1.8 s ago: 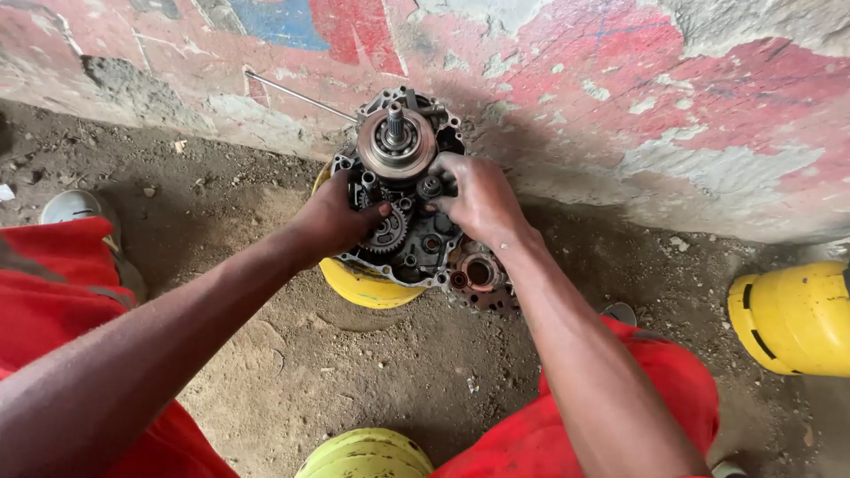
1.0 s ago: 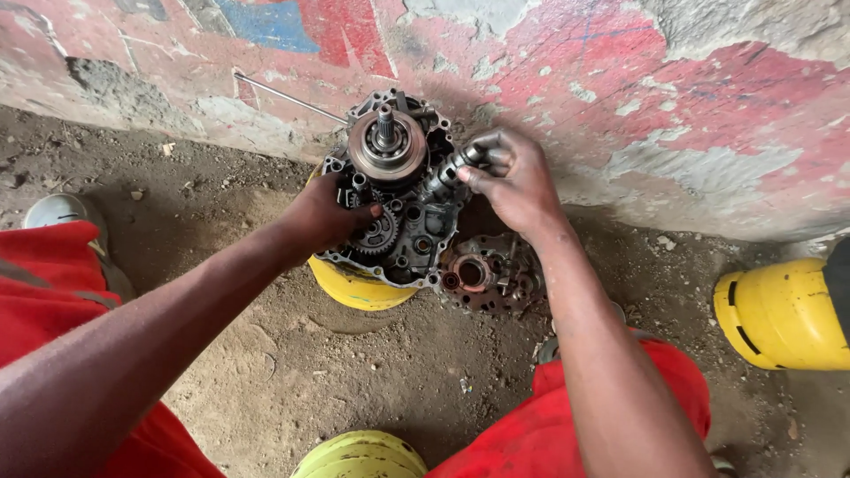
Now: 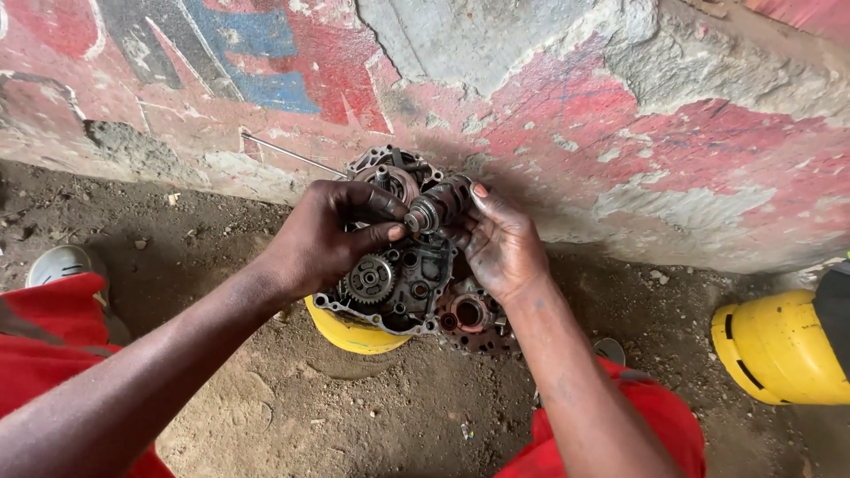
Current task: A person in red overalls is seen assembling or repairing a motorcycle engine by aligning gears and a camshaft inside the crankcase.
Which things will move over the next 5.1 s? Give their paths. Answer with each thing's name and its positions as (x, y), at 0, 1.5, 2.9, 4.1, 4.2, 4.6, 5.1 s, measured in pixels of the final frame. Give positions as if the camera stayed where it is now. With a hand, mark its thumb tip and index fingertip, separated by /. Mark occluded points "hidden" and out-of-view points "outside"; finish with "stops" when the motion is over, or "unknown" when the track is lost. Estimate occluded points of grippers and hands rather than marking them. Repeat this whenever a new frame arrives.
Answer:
grooved cylindrical metal shaft (shift drum / camshaft): (438, 206) (436, 213) (435, 215) (445, 224) (443, 226) (441, 234) (448, 228)
left hand: (399, 233)/(405, 220) (398, 244)/(404, 232) (400, 240)/(404, 233) (405, 240)/(403, 246) stops
right hand: (478, 192)/(471, 189) (449, 185)/(454, 194) (444, 200)/(440, 177) (473, 208)/(457, 193) (473, 211)/(457, 195) (472, 206)/(467, 225) (474, 201)/(469, 222)

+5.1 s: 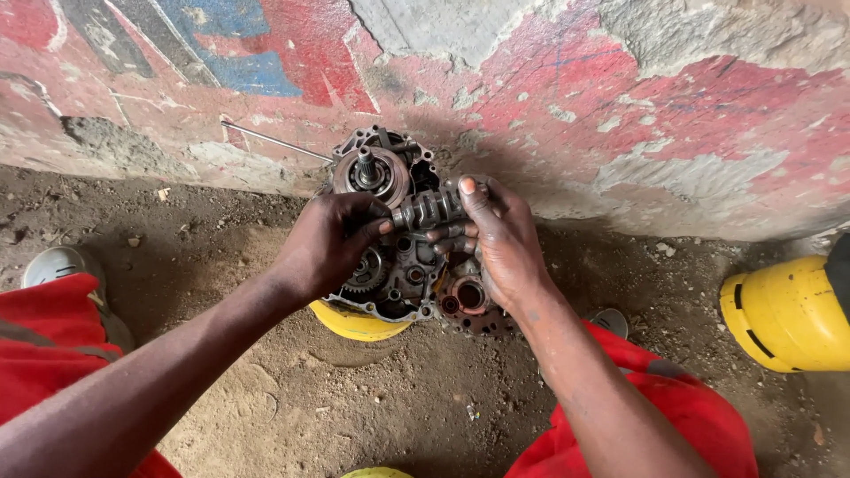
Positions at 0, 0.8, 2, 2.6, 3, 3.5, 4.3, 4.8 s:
left hand: (388, 227)/(389, 233) (395, 229)/(391, 241) (388, 224)/(408, 204) (380, 211)/(397, 226) (386, 222)/(397, 236) (384, 219)/(400, 224) (387, 221)/(399, 233) (386, 224)/(398, 233)
right hand: (459, 178)/(456, 201) (460, 182)/(463, 221) (460, 171)/(447, 205) (473, 178)/(448, 217) (468, 176)/(446, 220) (467, 174)/(448, 204) stops

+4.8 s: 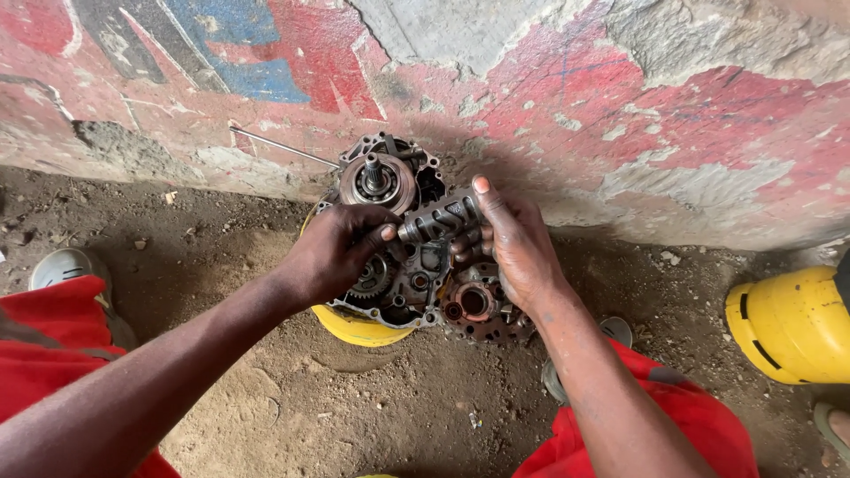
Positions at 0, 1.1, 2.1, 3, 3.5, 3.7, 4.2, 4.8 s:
grooved cylindrical metal shaft (shift drum / camshaft): (441, 219) (443, 204) (440, 193) (432, 223) (423, 227) (420, 228) stops
left hand: (393, 229)/(404, 239) (393, 221)/(408, 227) (392, 207)/(404, 213) (391, 231)/(406, 217) (385, 229)/(406, 218) (383, 229)/(405, 218) (386, 230)/(404, 219) (389, 205)/(398, 228)
right hand: (471, 181)/(457, 215) (461, 188)/(462, 201) (450, 195)/(447, 177) (422, 237)/(426, 215) (414, 240)/(427, 218) (408, 244)/(425, 225) (400, 244)/(426, 232) (411, 248)/(414, 221)

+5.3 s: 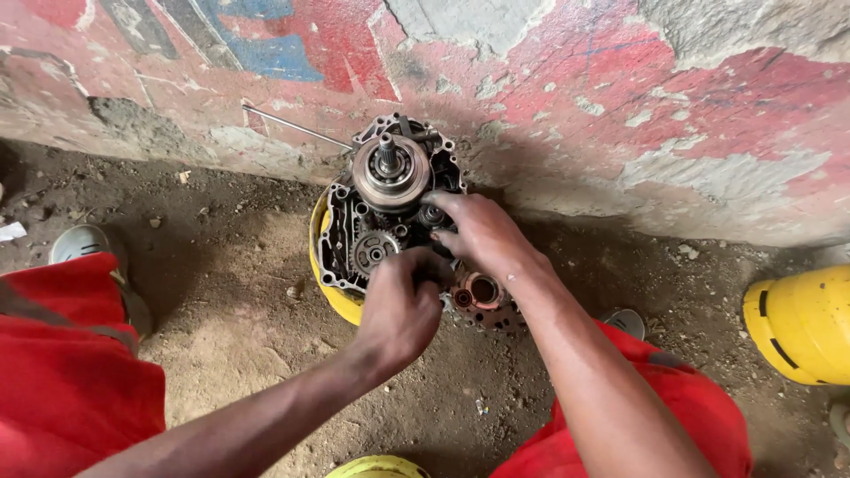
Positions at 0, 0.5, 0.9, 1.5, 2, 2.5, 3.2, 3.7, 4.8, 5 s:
left hand: (429, 291)/(462, 285) (419, 267)/(419, 250) (428, 266)/(415, 253) (426, 270)/(420, 256) (410, 262)/(412, 244) (400, 266)/(403, 250) (420, 276)/(419, 261) stops
right hand: (432, 243)/(424, 203) (431, 240)/(425, 204) (434, 235)/(427, 205) (434, 236)/(428, 208) (432, 236)/(429, 212) (433, 236)/(427, 211) (430, 239)/(429, 212) (430, 239)/(433, 212) stops

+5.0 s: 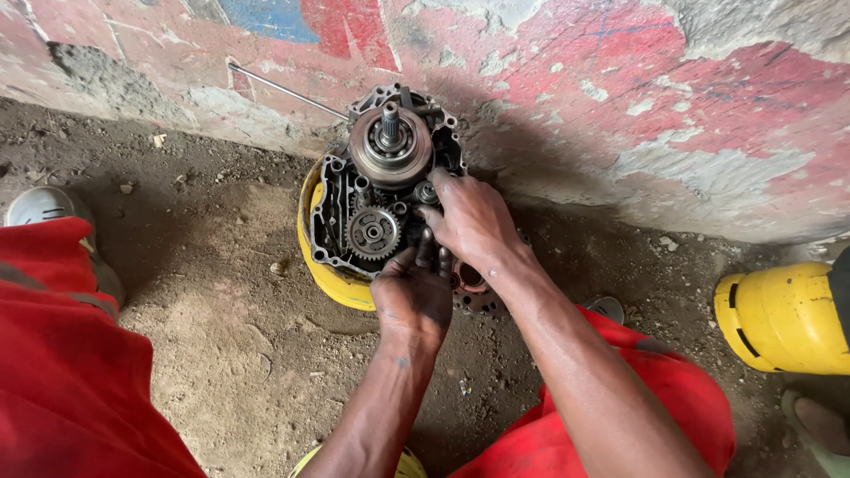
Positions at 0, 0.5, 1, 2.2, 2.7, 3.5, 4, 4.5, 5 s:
left hand: (415, 251)/(412, 238) (419, 260)/(410, 249) (419, 255)/(409, 245) (424, 261)/(402, 248) (426, 257)/(407, 234) (425, 275)/(393, 250) (423, 265)/(421, 244) (360, 220)/(352, 198) (347, 181)/(376, 165)
right hand: (424, 211)/(432, 188) (419, 212)/(434, 192) (423, 205)/(435, 190) (421, 207)/(436, 204) (422, 193)/(430, 182) (419, 195)/(420, 177) (417, 194)/(419, 177) (423, 197)/(420, 166) (429, 222)/(424, 213)

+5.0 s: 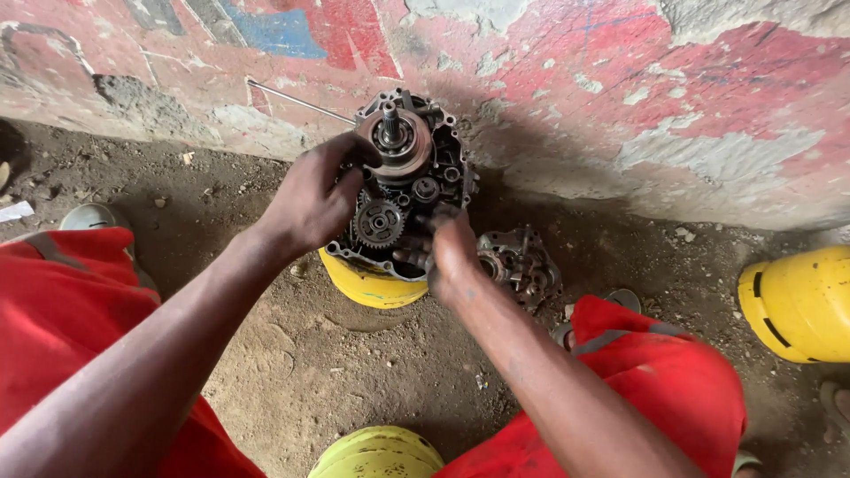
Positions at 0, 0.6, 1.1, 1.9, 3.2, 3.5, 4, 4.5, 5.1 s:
left hand: (356, 177)/(382, 162) (405, 150)/(409, 193) (401, 167)/(402, 197) (405, 168)/(400, 172) (393, 210)/(379, 214) (393, 216)/(381, 221) (387, 215)/(378, 220) (389, 211)/(381, 220) (395, 204)/(386, 211)
right hand: (437, 217)/(431, 210) (424, 218)/(426, 211) (432, 220)/(428, 216) (452, 197)/(416, 209) (424, 208)/(416, 183) (427, 210)/(417, 190) (421, 217)/(413, 191) (411, 208)/(403, 201) (417, 208)/(408, 199)

